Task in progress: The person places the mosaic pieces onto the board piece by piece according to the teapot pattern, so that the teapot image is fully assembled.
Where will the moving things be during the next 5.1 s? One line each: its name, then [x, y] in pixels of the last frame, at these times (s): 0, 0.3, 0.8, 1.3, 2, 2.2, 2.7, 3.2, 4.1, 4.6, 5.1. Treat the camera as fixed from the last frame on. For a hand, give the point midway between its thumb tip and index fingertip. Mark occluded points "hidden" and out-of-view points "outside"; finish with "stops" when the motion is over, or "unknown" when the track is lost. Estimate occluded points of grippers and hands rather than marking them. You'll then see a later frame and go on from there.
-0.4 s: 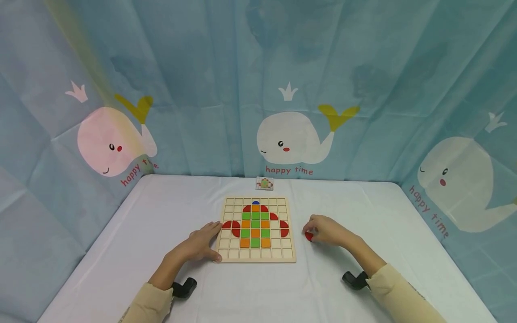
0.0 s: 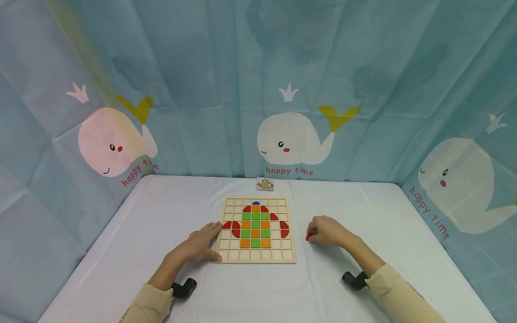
red mosaic piece: [309, 237] [310, 238] [309, 236] [312, 238] [315, 239] [315, 238] [316, 240] [315, 240] [311, 228] [297, 228] [283, 234]
right hand: [305, 241] [305, 242] [304, 239] [307, 240] [310, 242] [310, 244] [312, 244] [310, 246] [305, 233] [289, 234] [275, 242]

